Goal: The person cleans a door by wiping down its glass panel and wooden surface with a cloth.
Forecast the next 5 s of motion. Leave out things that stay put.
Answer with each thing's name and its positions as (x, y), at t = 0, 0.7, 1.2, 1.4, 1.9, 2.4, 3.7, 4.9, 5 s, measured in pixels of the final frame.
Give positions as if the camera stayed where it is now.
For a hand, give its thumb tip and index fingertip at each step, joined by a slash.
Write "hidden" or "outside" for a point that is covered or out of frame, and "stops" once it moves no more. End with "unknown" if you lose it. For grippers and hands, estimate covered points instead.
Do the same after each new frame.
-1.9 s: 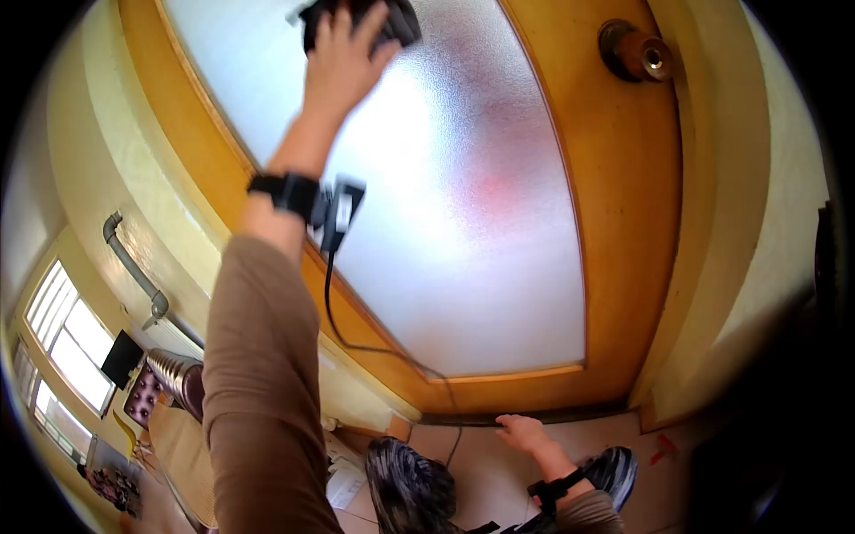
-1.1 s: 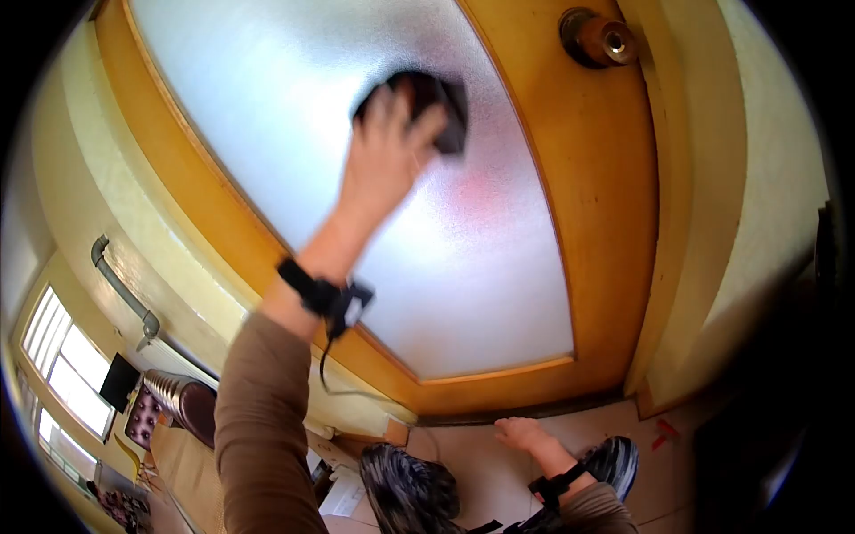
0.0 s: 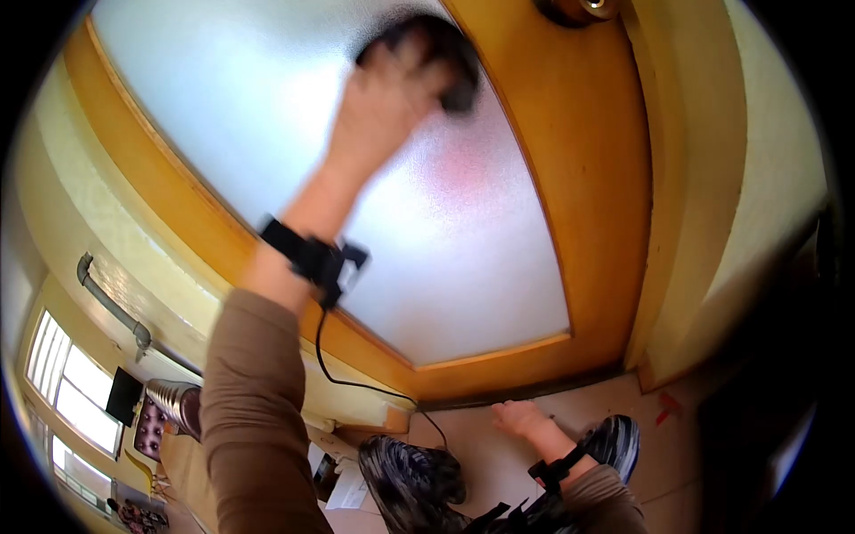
dark gray cleaning cloth: (427, 57) (508, 257) (250, 60) (255, 78) (452, 285) (272, 149) (404, 336) (437, 347) (445, 351)
left hand: (430, 96)/(447, 69) (492, 285)/(517, 270) (300, 56)/(288, 22) (330, 101)/(318, 64) (442, 310)/(450, 296) (305, 163)/(294, 139) (423, 341)/(394, 330) (419, 336)/(429, 334) (426, 338)/(437, 336)

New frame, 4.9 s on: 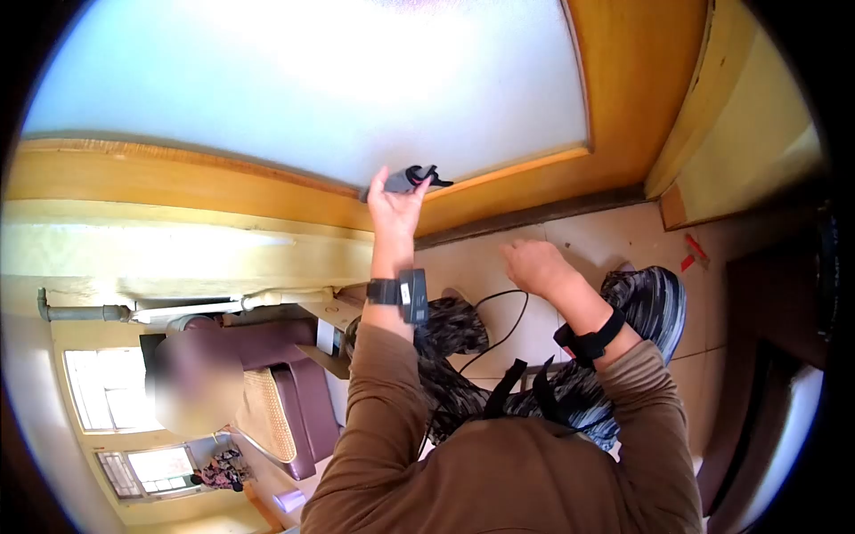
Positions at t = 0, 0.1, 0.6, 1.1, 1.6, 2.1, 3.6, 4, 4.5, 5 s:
dark gray cleaning cloth: (412, 179) (424, 182) (335, 57) (470, 173) (426, 37) (528, 154) outside outside (552, 148) (559, 108)
left hand: (384, 171)/(399, 164) (394, 171)/(411, 165) (235, 79)/(330, 42) (439, 165)/(461, 157) (330, 52)/(420, 29) (491, 139)/(517, 133) (413, 20)/outside (509, 38)/(526, 8) (530, 155)/(555, 146) (540, 132)/(567, 117)

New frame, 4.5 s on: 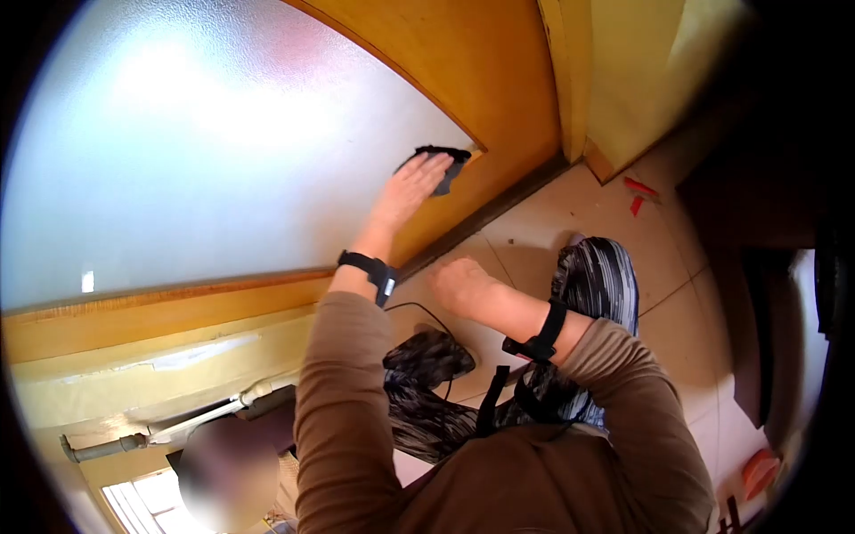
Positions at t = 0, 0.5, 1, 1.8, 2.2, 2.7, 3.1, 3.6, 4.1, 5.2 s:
dark gray cleaning cloth: (441, 167) (426, 129) (459, 149) hidden (248, 64) (95, 74) hidden (201, 137) hidden (61, 291)
left hand: (424, 183)/(443, 164) (417, 161)/(436, 135) (458, 181)/(470, 161) unknown

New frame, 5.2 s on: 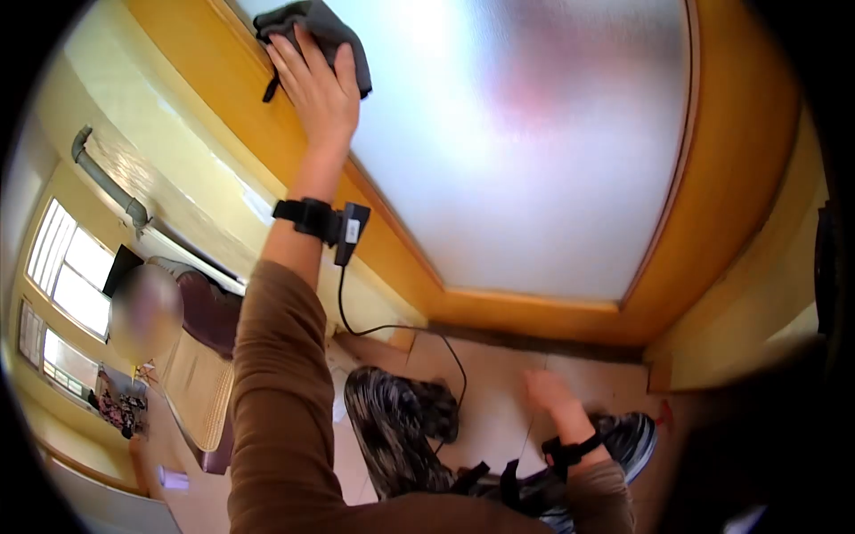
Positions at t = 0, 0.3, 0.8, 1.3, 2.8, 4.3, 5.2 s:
dark gray cleaning cloth: (314, 44) (432, 201) outside (588, 138) (570, 229) (500, 100) (526, 281)
left hand: (352, 52)/(303, 25) (460, 210)/(421, 189) outside (585, 183)/(608, 144) (545, 246)/(582, 238) (513, 140)/(504, 82) (508, 286)/(536, 283)

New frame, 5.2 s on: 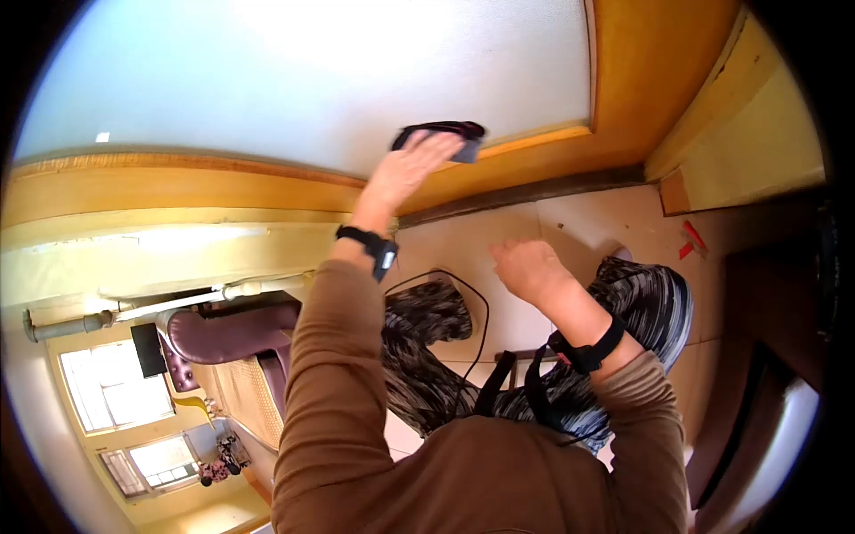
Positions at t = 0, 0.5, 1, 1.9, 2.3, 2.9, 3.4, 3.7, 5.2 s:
dark gray cleaning cloth: (444, 140) (151, 114) (340, 162) (503, 62) (295, 202) (413, 244) (24, 221) (151, 205) (72, 206)
left hand: (425, 156)/(456, 137) (198, 99)/(129, 108) (371, 150)/(332, 160) (464, 48)/(489, 40) (273, 222)/(293, 180) (318, 279)/(377, 272) (330, 278)/(348, 261) (347, 281)/(354, 261) (374, 274)/(366, 266)
right hand: (502, 269)/(502, 256) (511, 266)/(507, 259) (499, 277)/(500, 265) (494, 252)/(495, 233) (459, 212)/(449, 169) (414, 215)/(396, 220) (45, 220)/(27, 225) (187, 225)/(162, 217) (90, 189)/(80, 212)

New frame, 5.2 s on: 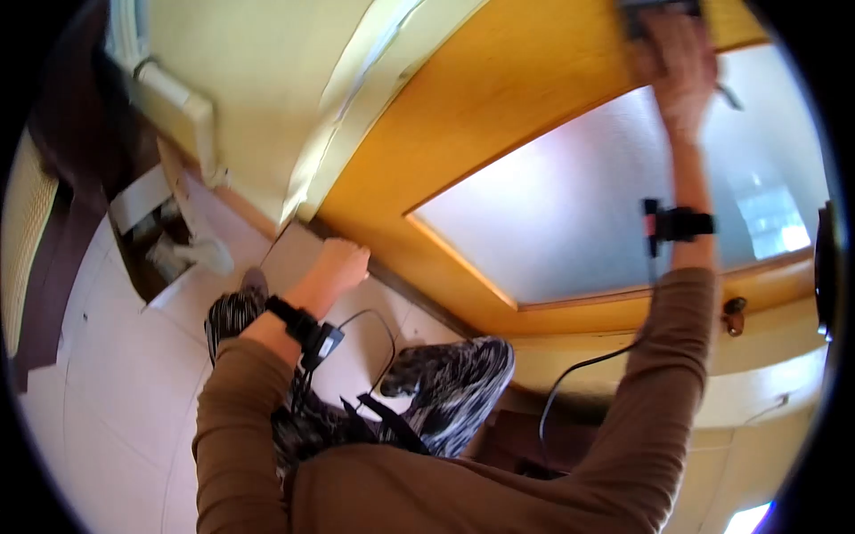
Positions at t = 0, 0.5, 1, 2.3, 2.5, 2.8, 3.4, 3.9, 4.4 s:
dark gray cleaning cloth: (660, 19) (529, 68) (396, 193) (370, 210) (398, 184) (608, 56) (510, 137) (398, 233) hidden
right hand: (641, 40)/(645, 12) (487, 83)/(498, 49) (404, 218)/(392, 210) (379, 231)/(369, 220) (411, 209)/(395, 197) (584, 67)/(589, 40) (485, 145)/(514, 132) (400, 236)/(399, 222) unknown

